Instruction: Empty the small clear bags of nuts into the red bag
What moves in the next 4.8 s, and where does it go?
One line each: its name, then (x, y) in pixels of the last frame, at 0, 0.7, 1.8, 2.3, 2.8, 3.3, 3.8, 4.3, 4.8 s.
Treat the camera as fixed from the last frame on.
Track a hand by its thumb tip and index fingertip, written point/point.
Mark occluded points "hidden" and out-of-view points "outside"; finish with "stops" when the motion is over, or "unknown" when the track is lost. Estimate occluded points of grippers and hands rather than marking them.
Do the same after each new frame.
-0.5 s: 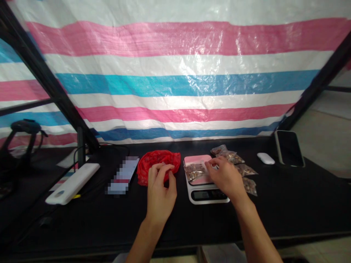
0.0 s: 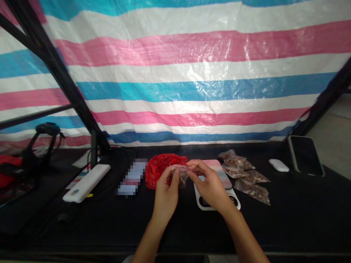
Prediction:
small clear bag of nuts: (182, 176) (178, 177) (172, 177) (173, 177) (174, 176) (171, 178) (171, 178) (171, 177) (173, 175)
left hand: (180, 169)/(185, 169) (174, 170)/(179, 169) (169, 168)/(172, 168) (170, 169)/(172, 169) (170, 170)/(172, 169) (167, 169)/(170, 170) (166, 169)/(169, 169) (166, 169)/(169, 169) (166, 172)/(169, 174)
right hand: (187, 170)/(185, 165) (181, 166)/(186, 158) (173, 165)/(179, 157) (176, 164)/(183, 158) (178, 163)/(184, 155) (171, 166)/(176, 157) (171, 166)/(175, 157) (172, 166)/(176, 160) (167, 170)/(172, 156)

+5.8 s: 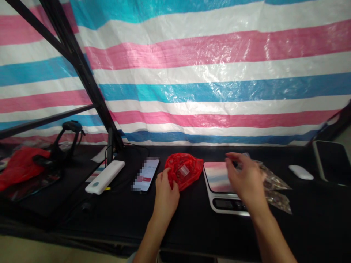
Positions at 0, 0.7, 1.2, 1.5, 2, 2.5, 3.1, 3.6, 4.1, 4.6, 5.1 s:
red plastic bag: (184, 170) (178, 183) (174, 185) (169, 188) (177, 190) (182, 183) (170, 184) stops
small clear bag of nuts: (270, 176) (270, 176) (270, 176) (270, 176) (270, 176) (251, 167) (234, 162) (184, 176) (183, 178) (178, 171) (178, 169)
small clear plastic cup: (184, 170) (197, 155) (195, 166) (198, 164) stops
left hand: (172, 181)/(171, 168) (159, 185)/(158, 186) (159, 186)/(157, 187) (150, 186)/(151, 190) (164, 192)/(169, 175) (165, 182)/(168, 170) (192, 192)/(203, 193) (181, 175)/(183, 187) (180, 178)/(177, 191) (171, 170)/(177, 175) (183, 181)/(176, 163)
right hand: (228, 160)/(225, 156) (198, 159)/(195, 150) (192, 168)/(189, 161) (186, 180)/(176, 172) (192, 189)/(184, 175) (246, 162)/(246, 157) (240, 154)/(234, 153) (180, 177)/(185, 172) (186, 170)/(188, 171) (185, 164)/(186, 160) (180, 170)/(176, 164)

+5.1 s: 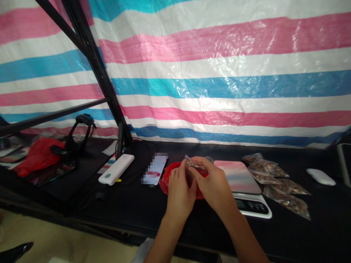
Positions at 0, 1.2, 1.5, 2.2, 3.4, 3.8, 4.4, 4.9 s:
small clear bag of nuts: (192, 165) (293, 177) (295, 164) (210, 155) stops
small clear bag of nuts: (260, 166) (260, 166) (260, 166) (257, 162) (198, 179) (191, 180) (190, 174) (192, 172)
left hand: (193, 178)/(187, 160) (187, 172)/(184, 160) (184, 171)/(184, 162) (177, 170)/(181, 164) (201, 172)/(196, 178) (195, 173)/(192, 178) (197, 173)/(193, 175) (198, 172)/(195, 173)
right hand: (192, 166)/(188, 161) (312, 179)/(305, 169) (308, 167)/(310, 160) (254, 160)/(257, 158) (203, 177)/(200, 177) (196, 177)/(190, 180) (194, 179)/(190, 179) (196, 175)/(193, 178)

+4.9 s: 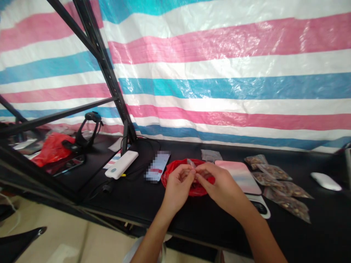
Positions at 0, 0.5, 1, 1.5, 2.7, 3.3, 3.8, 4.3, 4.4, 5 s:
small clear bag of nuts: (192, 170) (192, 170) (196, 172) (197, 163) (195, 167) (216, 154) (226, 155) stops
small clear bag of nuts: (265, 179) (265, 179) (265, 179) (265, 179) (265, 179) hidden hidden (262, 176) (266, 174) (215, 170)
left hand: (198, 170)/(196, 171) (197, 170)/(197, 174) (193, 172)/(192, 181) (179, 165)/(179, 164) (197, 176)/(193, 161) (196, 171)/(193, 160) (180, 168)/(186, 166) (179, 169)/(186, 170) (182, 170)/(189, 171) (215, 173)/(214, 176)
right hand: (196, 174)/(193, 176) (198, 172)/(195, 174) (200, 165)/(199, 169) (200, 162)/(201, 154) (204, 167)/(198, 165) (232, 156)/(230, 154) (244, 155)/(243, 155) (263, 171)/(262, 170) (268, 169)/(267, 168) (220, 171)/(219, 164)

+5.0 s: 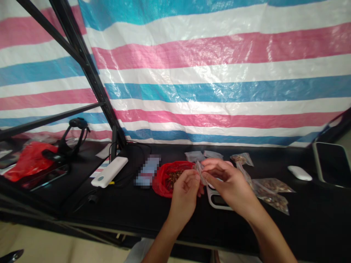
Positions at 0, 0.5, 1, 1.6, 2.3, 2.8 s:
small clear bag of nuts: (200, 171) (182, 172) (173, 176) (183, 174) (184, 169) (189, 164)
left hand: (200, 174)/(201, 176) (184, 171)/(184, 176) (174, 172)/(174, 180) (178, 177)/(177, 185) (176, 167)/(178, 174) (182, 178)/(176, 163)
right hand: (204, 172)/(204, 165) (184, 176)/(184, 164) (193, 164)/(194, 162) (189, 168)/(187, 162) (226, 158)/(225, 155) (189, 165)/(192, 156)

